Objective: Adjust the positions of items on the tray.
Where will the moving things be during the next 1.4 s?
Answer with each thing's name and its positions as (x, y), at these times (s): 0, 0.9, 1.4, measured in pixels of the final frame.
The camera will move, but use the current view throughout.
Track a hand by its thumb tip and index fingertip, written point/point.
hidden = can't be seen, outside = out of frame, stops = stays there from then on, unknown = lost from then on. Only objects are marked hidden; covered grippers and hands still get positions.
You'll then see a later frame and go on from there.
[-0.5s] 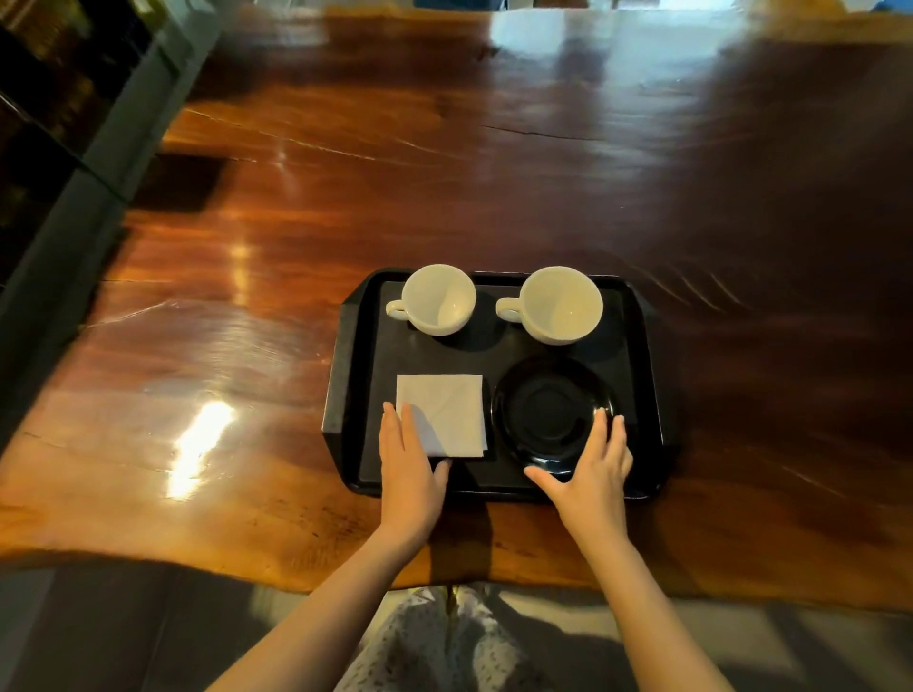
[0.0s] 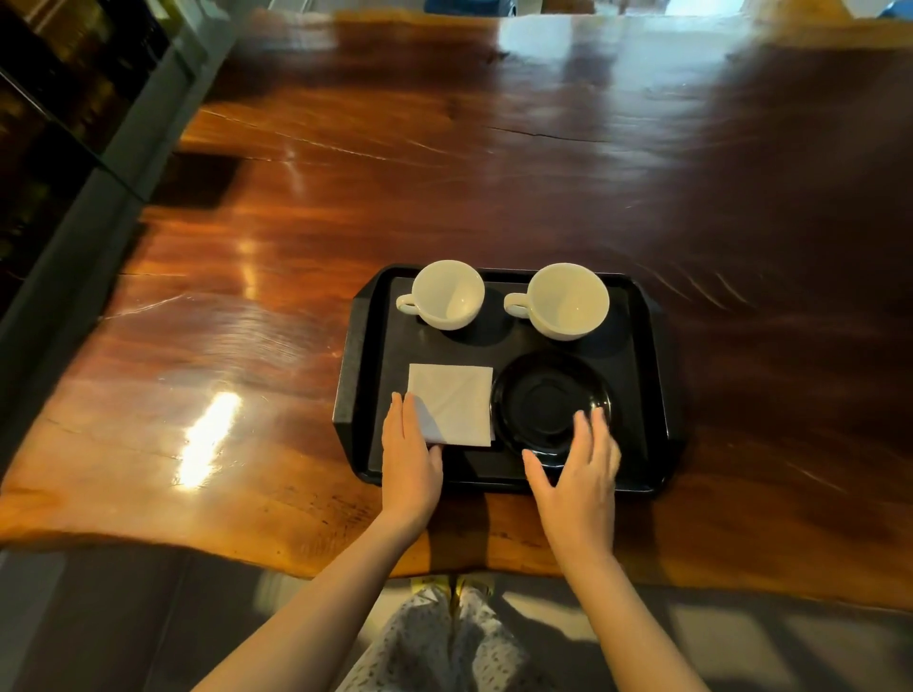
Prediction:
left hand: (435, 441)/(402, 392) (436, 442)/(423, 403) (514, 448)/(502, 395)
right hand: (527, 453)/(578, 411) (484, 463)/(495, 431) (581, 444)/(616, 417)

